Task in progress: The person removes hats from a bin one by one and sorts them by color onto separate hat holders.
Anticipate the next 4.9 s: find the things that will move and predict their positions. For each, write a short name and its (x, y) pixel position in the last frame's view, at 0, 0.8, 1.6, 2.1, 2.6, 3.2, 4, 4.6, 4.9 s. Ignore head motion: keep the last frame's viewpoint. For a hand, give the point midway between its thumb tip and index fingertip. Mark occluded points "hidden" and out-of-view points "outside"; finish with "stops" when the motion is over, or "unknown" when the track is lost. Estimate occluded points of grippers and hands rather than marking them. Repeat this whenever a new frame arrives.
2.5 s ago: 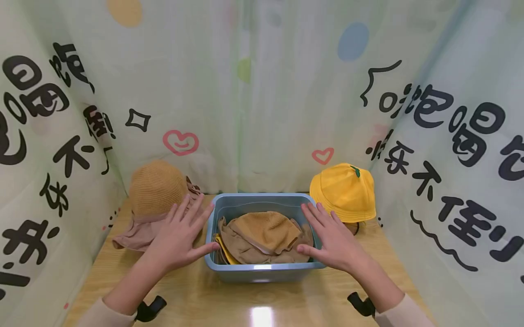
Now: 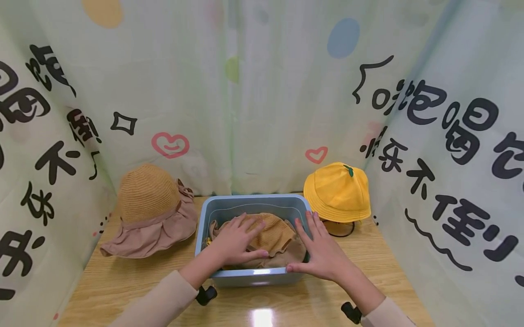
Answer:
tan straw hat with brown fabric brim: (264, 237) (264, 237) (264, 237) (259, 236) (260, 234) (259, 232) (260, 228) (251, 217) (245, 210)
left hand: (274, 236) (277, 240) (277, 246) (274, 245) (270, 239) (269, 234) (257, 223) (252, 206) (243, 197)

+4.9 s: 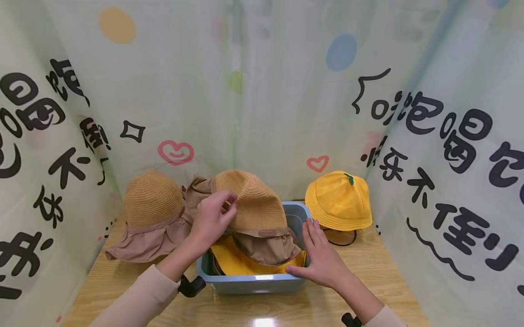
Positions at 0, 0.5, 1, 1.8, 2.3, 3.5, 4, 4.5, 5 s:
tan straw hat with brown fabric brim: (246, 214) (235, 202) (220, 192) (185, 177) (163, 170) (150, 172) (155, 175) (160, 180) (162, 181)
left hand: (245, 202) (228, 191) (213, 183) (174, 169) (150, 163) (132, 161) (139, 162) (143, 163) (150, 164)

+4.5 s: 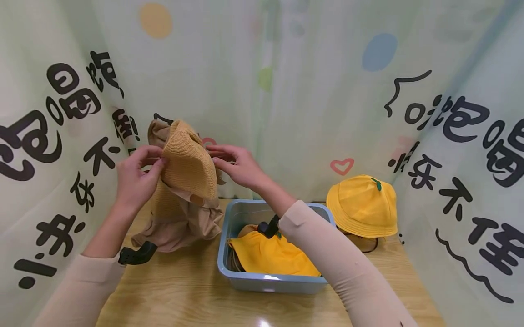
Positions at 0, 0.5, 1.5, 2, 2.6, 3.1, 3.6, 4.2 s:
tan straw hat with brown fabric brim: (187, 174) (189, 176) (187, 176) (191, 176) (183, 180) (182, 180) (180, 183) (178, 188)
left hand: (173, 157) (180, 158) (177, 159) (179, 161) (162, 153) (160, 153) (159, 154) (157, 158)
right hand: (218, 155) (214, 155) (216, 154) (214, 154) (224, 153) (223, 157) (221, 162) (218, 170)

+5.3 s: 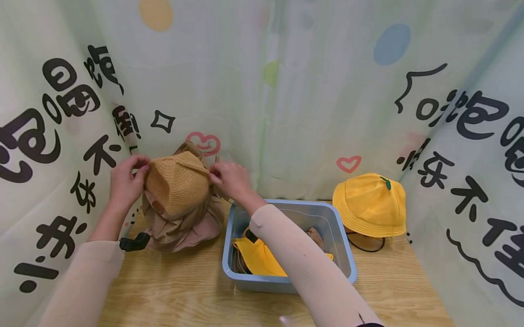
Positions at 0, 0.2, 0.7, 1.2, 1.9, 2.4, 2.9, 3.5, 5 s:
left hand: (159, 164) (158, 165) (171, 164) (192, 174) (192, 177) (190, 174) (194, 179) (194, 182) (190, 184)
right hand: (217, 174) (217, 175) (211, 173) (197, 172) (196, 174) (194, 174) (196, 177) stops

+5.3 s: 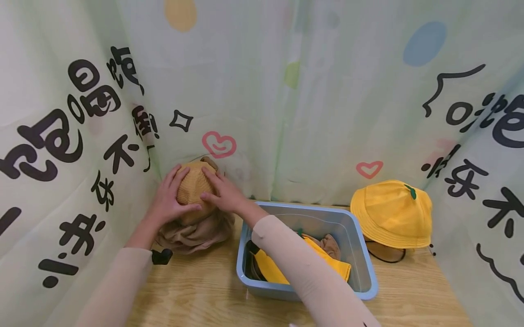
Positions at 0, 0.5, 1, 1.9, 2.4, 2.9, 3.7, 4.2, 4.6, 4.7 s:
left hand: (205, 187) (204, 188) (200, 190) (200, 191) (201, 187) (203, 184) (237, 205) (244, 216) (251, 233) (252, 235)
right hand: (210, 181) (207, 184) (207, 188) (204, 190) (205, 187) (222, 182) (265, 186) (277, 190) (284, 195) (285, 196)

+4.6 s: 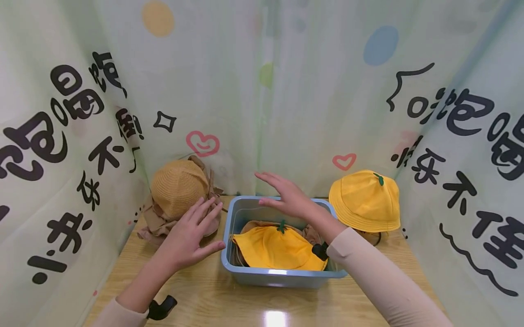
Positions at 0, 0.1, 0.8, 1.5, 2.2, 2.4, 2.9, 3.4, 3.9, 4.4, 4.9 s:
left hand: (232, 222) (233, 224) (241, 236) (247, 245) (253, 249) stops
right hand: (264, 187) (264, 188) (269, 197) (277, 209) (283, 214) (283, 217) (285, 226) (289, 229) (285, 229) (286, 230) (288, 231)

